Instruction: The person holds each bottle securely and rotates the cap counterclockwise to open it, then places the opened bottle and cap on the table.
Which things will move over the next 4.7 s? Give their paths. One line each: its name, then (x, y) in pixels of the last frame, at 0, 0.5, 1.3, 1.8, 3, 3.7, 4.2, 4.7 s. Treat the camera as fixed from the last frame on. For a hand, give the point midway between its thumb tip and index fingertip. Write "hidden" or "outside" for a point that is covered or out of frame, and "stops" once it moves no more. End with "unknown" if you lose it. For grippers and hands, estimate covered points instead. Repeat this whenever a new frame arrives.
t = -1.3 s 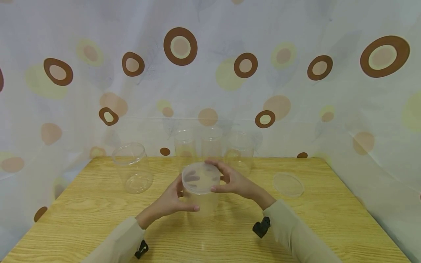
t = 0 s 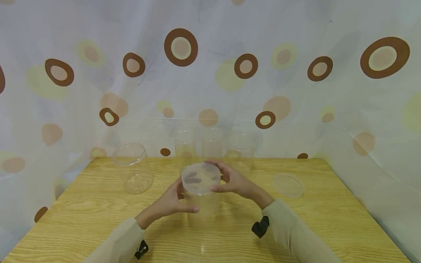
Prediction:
short clear plastic jar: (201, 200) (202, 201) (201, 198) (201, 200) (196, 188) (201, 183) stops
round translucent screw lid: (201, 178) (202, 179) (201, 176) (202, 177) (230, 162) (251, 175) (256, 186) (256, 190)
left hand: (203, 186) (203, 186) (203, 183) (203, 187) (198, 178) (202, 174) (204, 176) (204, 178)
right hand: (212, 173) (213, 172) (212, 172) (213, 172) (238, 160) (256, 170) (257, 180) (254, 184)

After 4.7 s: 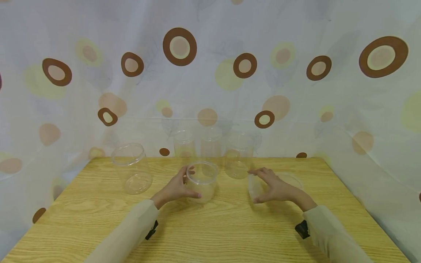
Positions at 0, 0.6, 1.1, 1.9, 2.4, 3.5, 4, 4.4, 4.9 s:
round translucent screw lid: (255, 189) (253, 196) stops
left hand: (203, 178) (204, 179) (206, 180) (193, 175) (184, 161) (184, 151) (187, 152) stops
right hand: (253, 183) (247, 194) (248, 196) (245, 175) (237, 155) (201, 133) (194, 135) stops

